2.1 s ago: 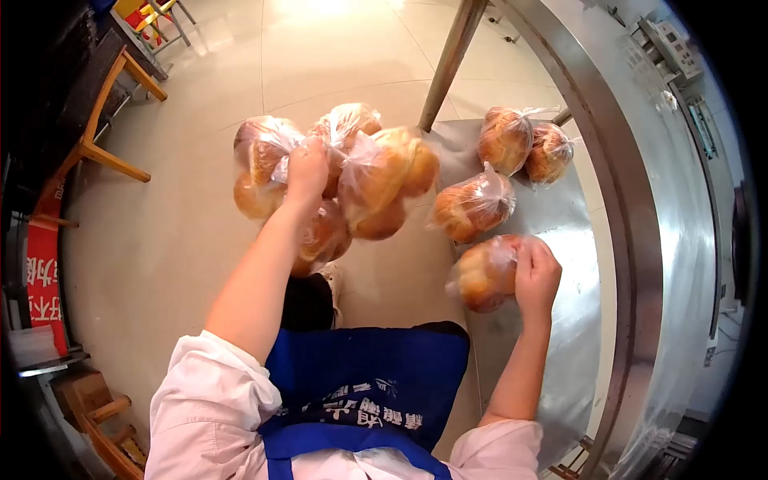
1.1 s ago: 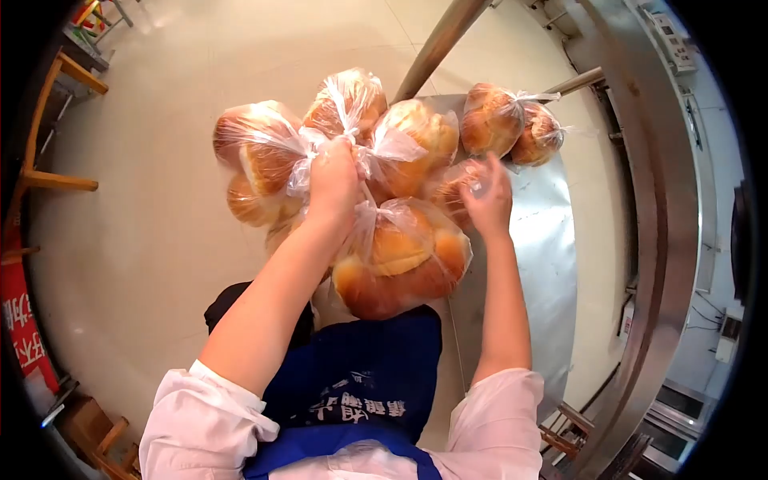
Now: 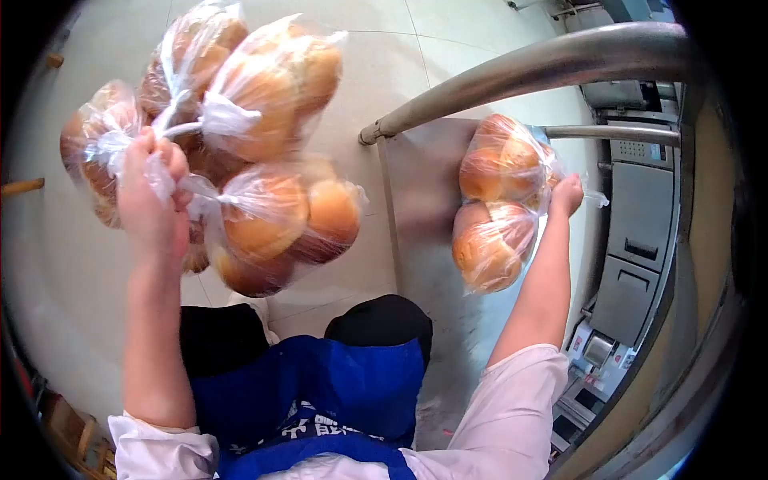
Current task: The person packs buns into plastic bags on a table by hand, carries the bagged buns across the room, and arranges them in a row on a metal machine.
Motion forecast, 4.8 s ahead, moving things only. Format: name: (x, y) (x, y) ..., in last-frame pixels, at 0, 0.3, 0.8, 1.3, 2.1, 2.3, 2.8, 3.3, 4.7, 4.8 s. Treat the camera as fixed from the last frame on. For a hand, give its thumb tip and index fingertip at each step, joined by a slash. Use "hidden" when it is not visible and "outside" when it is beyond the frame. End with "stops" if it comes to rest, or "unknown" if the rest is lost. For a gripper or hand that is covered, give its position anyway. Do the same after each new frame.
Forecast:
clear bag of buns: (102, 150) (123, 184) (84, 235) hidden hidden hidden hidden hidden hidden hidden
clear bag of buns: (192, 62) (177, 114) (115, 123) hidden hidden hidden hidden hidden hidden hidden
clear bag of buns: (274, 90) (239, 111) (193, 100) (195, 34) hidden hidden hidden hidden hidden hidden
clear bag of buns: (202, 216) (203, 253) (148, 279) hidden hidden hidden hidden hidden hidden hidden
clear bag of buns: (282, 224) (278, 215) (245, 216) outside hidden hidden hidden hidden hidden hidden
clear bag of buns: (492, 244) (506, 241) (502, 239) (500, 138) hidden hidden hidden hidden hidden hidden
clear bag of buns: (502, 162) (506, 164) (497, 161) (474, 24) hidden hidden hidden hidden hidden hidden
clear bag of buns: (548, 177) (549, 174) (551, 170) (471, 183) hidden hidden hidden hidden hidden hidden
left hand: (148, 131)/(156, 160) (134, 162)/(139, 186) (170, 190)/(180, 195) (62, 393)/(62, 396) unknown
right hand: (573, 168)/(566, 174) (581, 184)/(575, 180) (563, 198)/(554, 193) (483, 219)/(464, 224) unknown

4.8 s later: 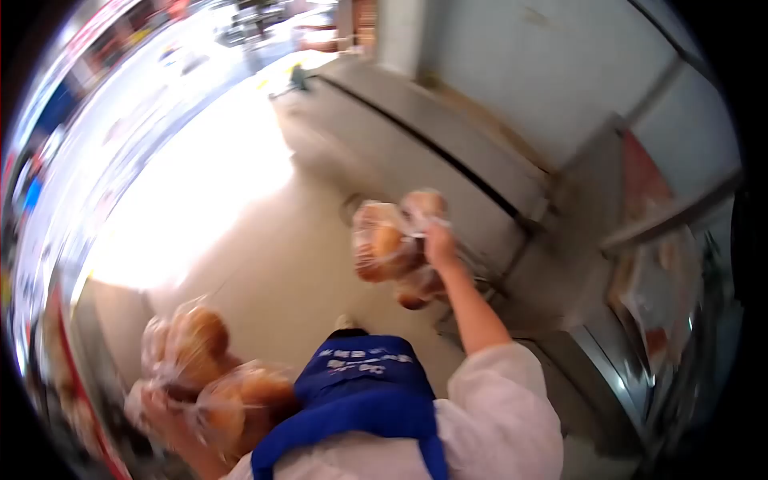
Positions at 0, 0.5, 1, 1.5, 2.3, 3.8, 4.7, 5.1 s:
clear bag of buns: hidden hidden hidden (282, 78) (287, 83) (329, 99) (320, 109) (319, 105)
clear bag of buns: (160, 342) (220, 185) (294, 84) (323, 80) (327, 84) (366, 107) (358, 114) (352, 121)
clear bag of buns: (196, 342) (226, 151) (315, 104) (338, 104) (342, 109) (374, 134) (371, 141) (376, 142)
clear bag of buns: hidden hidden hidden hidden hidden (336, 99) (332, 110) (319, 104)
clear bag of buns: (246, 404) (251, 210) (316, 145) (323, 136) (329, 143) (345, 131) (402, 165) (402, 163)
clear bag of buns: (420, 286) (453, 248) (449, 248) (449, 256) (461, 249) (495, 239) stops
clear bag of buns: (383, 241) (423, 203) (431, 195) stops
clear bag of buns: (424, 211) (464, 191) (472, 194) (465, 205) stops
left hand: (145, 389)/(156, 399) (165, 165)/(169, 172) (264, 81)/(263, 88) (293, 69)/(292, 75) (299, 73)/(299, 80) (346, 87)/(341, 92) (351, 101)/(347, 101) (326, 84)/(318, 92)
right hand: (429, 226)/(427, 233) (458, 182)/(453, 188) (463, 175)/(456, 185) (479, 194)/(482, 202) (504, 194)/(506, 195) (363, 115)/(367, 115) (399, 138)/(401, 145) (390, 140)/(403, 145)

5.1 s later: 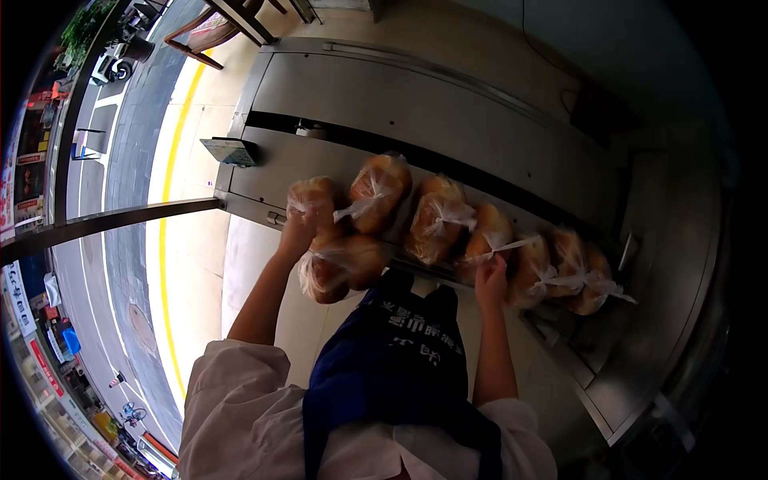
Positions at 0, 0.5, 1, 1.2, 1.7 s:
clear bag of buns: (312, 204) (323, 172) stops
clear bag of buns: (341, 265) (312, 234) (262, 138) (255, 141) (248, 185)
left hand: (315, 207)/(311, 226) (290, 193)/(285, 185) (248, 143)/(237, 115) (227, 146)/(225, 130) (219, 181)/(219, 180)
right hand: (480, 264)/(496, 255) (468, 269)/(487, 252) (465, 295)/(475, 283) (461, 293)/(467, 286) (452, 299)/(458, 294)

